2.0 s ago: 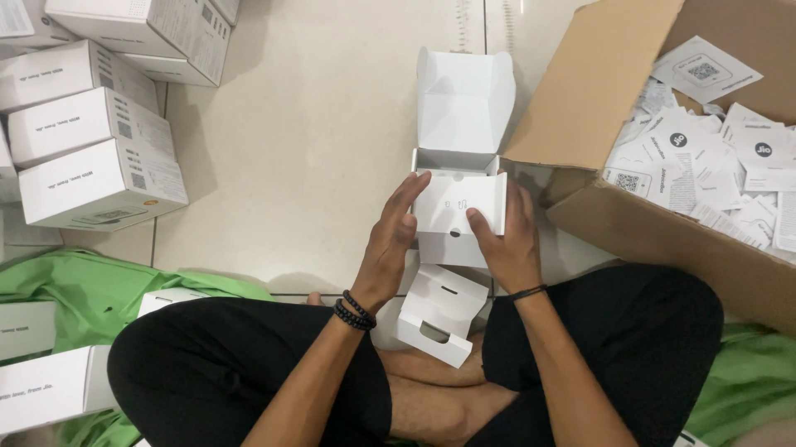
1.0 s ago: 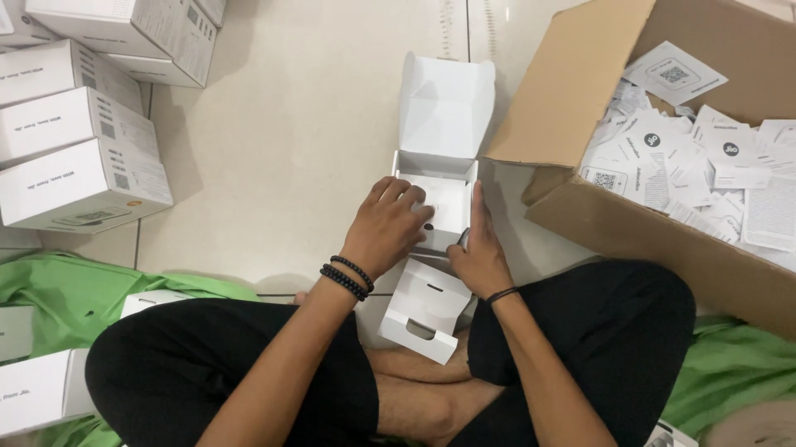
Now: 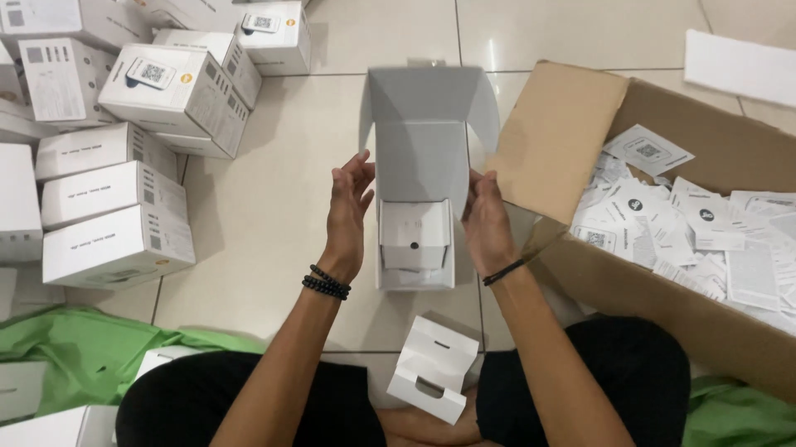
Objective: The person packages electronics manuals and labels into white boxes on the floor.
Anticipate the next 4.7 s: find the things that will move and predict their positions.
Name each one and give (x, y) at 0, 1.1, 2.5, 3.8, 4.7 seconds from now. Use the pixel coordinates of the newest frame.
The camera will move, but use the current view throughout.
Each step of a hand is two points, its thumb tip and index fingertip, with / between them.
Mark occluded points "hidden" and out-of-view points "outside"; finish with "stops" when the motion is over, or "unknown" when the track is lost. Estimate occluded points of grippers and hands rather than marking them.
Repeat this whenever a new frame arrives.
white Jio product box: (417, 236) (401, 43) hidden hidden hidden
white Jio product box: (118, 246) (118, 246) (409, 256) (446, 253) (438, 251)
left hand: (337, 175)/(366, 157) (247, 318)/(226, 282) (359, 247)/(348, 215) (454, 260)/(461, 221) (401, 250)/(380, 225)
right hand: (495, 172)/(453, 165) (419, 177)/(420, 126) (464, 265)/(449, 238) (606, 226)/(604, 203) (628, 176)/(627, 166)

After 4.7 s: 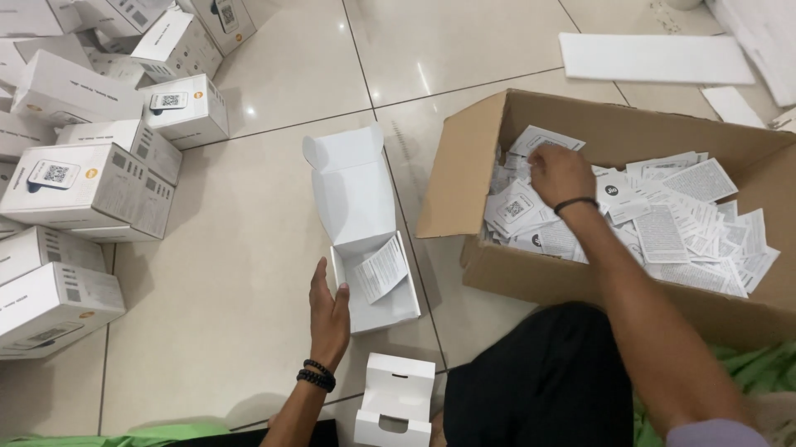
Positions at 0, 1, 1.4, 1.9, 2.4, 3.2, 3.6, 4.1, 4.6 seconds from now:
white slotted cardboard tray: (396, 402) (396, 402) (396, 402) (396, 402) (395, 395) (362, 266) hidden hidden hidden
white Jio product box: (376, 281) (376, 281) (376, 270) (369, 271) (372, 270) (381, 267) (399, 271) stops
Jio manual booklet: hidden hidden (518, 142) (366, 263) (366, 263) hidden hidden hidden hidden
QR code label card: (514, 209) (514, 209) (514, 209) (514, 209) (449, 156) hidden hidden hidden hidden
left hand: (342, 282)/(320, 262) (383, 292)/(374, 282) (346, 275)/(329, 241) (341, 276)/(321, 256) (362, 364)/(357, 344) (354, 304)/(334, 283) (301, 354)/(284, 322) outside outside
right hand: (533, 168)/(531, 159) (580, 198)/(580, 190) (517, 139)/(536, 116) (504, 127)/(507, 128) (447, 163)/(446, 156) (371, 247)/(355, 240) (304, 283)/(292, 270) outside outside

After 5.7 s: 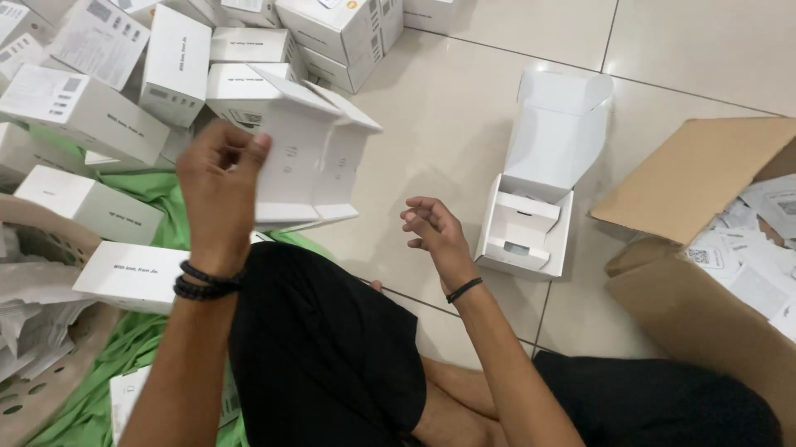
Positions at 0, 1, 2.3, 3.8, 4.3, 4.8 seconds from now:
white Jio product box: (526, 227) (526, 227) (509, 242) (535, 244) outside outside
white cardboard cover insert: (305, 155) (559, 219) (526, 221) hidden hidden hidden
white cardboard cover insert: hidden (466, 180) (466, 180) (466, 180) (467, 178) (481, 166)
left hand: (258, 134)/(247, 149) (532, 241)/(526, 167) (494, 233)/(525, 176) (514, 222)/(497, 216) (485, 245)/(477, 210) (481, 235)/(480, 199)
right hand: (411, 217)/(409, 204) (596, 224)/(609, 203) (540, 276)/(569, 220) (536, 291)/(547, 248) (522, 311)/(528, 304) (531, 314)/(542, 270)

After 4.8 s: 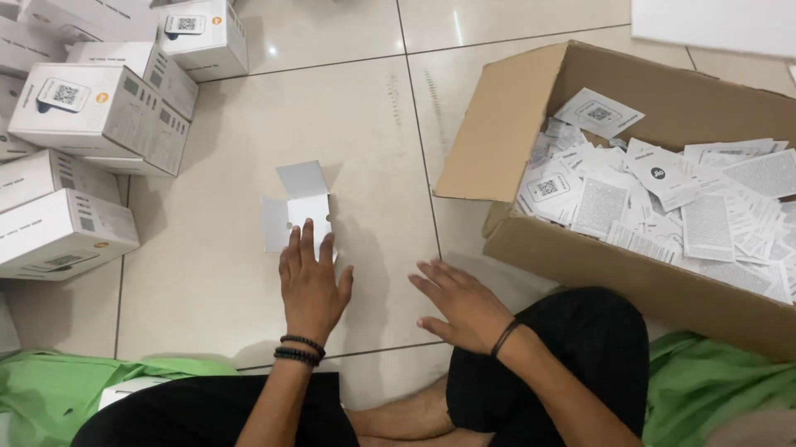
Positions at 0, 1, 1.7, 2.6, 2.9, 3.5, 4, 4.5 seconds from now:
white cardboard cover insert: (302, 214) (421, 249) (435, 242) (466, 285) stops
white Jio product box: (90, 112) (83, 110) (255, 178) (303, 247) (313, 250) (325, 270) (338, 301) (353, 318)
left hand: (347, 270)/(328, 237) (156, 138)/(77, 90) (280, 211)/(236, 151) (249, 240)/(264, 238) (272, 249)/(271, 241) (291, 264)/(278, 275) (255, 244)/(252, 212) (362, 274)/(357, 232)
right hand: (422, 323)/(415, 275) (407, 281)/(406, 246) (432, 254)/(436, 225) (323, 263)/(323, 229) (340, 242)/(344, 228) (360, 248)/(360, 237) (399, 259)/(395, 239) (377, 296)/(383, 244)

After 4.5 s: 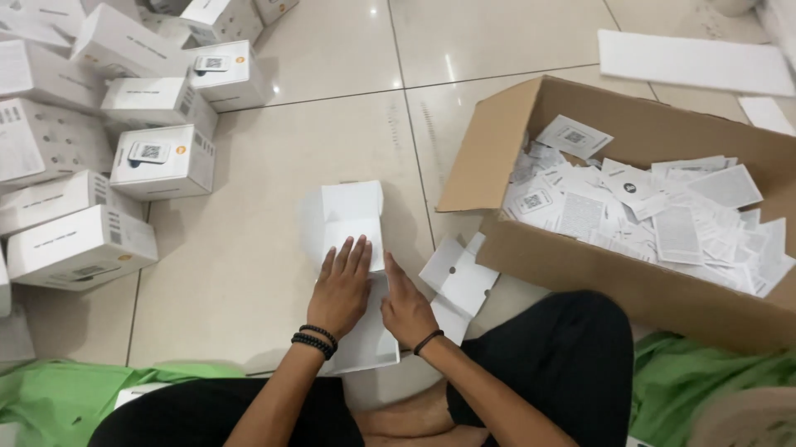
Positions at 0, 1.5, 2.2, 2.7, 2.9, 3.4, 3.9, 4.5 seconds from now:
white Jio product box: (364, 317) (385, 304) (377, 302) (378, 302) (377, 300) (376, 300) (379, 289) (379, 289)
Jio manual booklet: hidden (405, 253) (380, 308) (380, 308) (380, 308) (380, 308) hidden hidden
QR code label card: hidden hidden (538, 207) (538, 199) (551, 170) (384, 291) (382, 308) (382, 308)
left hand: (371, 281)/(367, 241) (401, 254)/(403, 252) (351, 307)/(320, 281) (359, 302)/(324, 279) (357, 298)/(322, 277) (333, 281)/(317, 270) (392, 328)/(370, 295) outside
right hand: (385, 301)/(391, 253) (533, 205)/(529, 169) (550, 203)/(551, 164) (536, 226)/(548, 179) (554, 195)/(565, 163) (381, 281)/(377, 259) (527, 353)/(529, 317) outside

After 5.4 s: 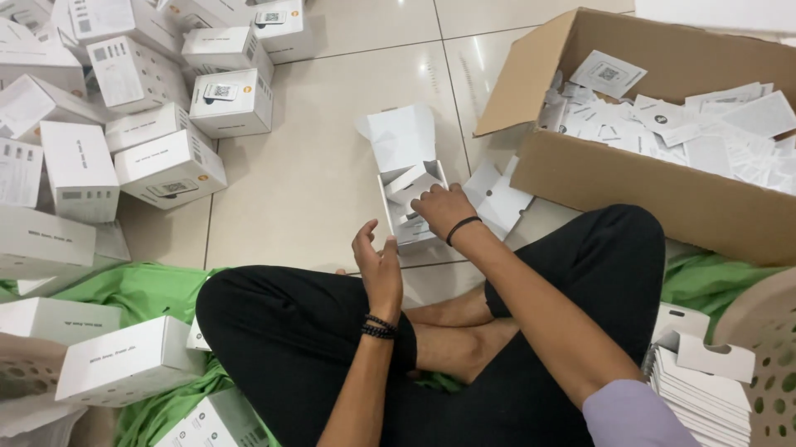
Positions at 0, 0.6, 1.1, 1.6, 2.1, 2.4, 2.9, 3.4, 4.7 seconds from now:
white cardboard cover insert: (499, 199) (499, 199) (499, 199) (497, 191) (456, 211) (417, 210) (437, 207) (432, 201) (415, 211)
white Jio product box: (417, 209) (422, 203) (428, 215) (432, 215) (424, 196) (424, 196) (424, 196) (424, 196) (403, 224)
white slotted cardboard tray: (413, 190) (417, 193) (424, 191) (430, 212) hidden hidden hidden hidden hidden
left hand: (389, 239)/(374, 223) (400, 235)/(390, 226) (402, 241)/(391, 232) (417, 238)/(400, 220) (445, 249)/(417, 217) (414, 199)/(411, 190) (420, 238)/(405, 172) (417, 212)/(406, 166) (430, 236)/(438, 194)
right hand: (433, 213)/(423, 211) (437, 214)/(421, 205) (438, 209)/(428, 200) (485, 223)/(487, 219) (526, 198)/(513, 190) (471, 219)/(491, 182) (466, 186)/(470, 179) (459, 205)/(464, 175) (447, 249)/(453, 200)

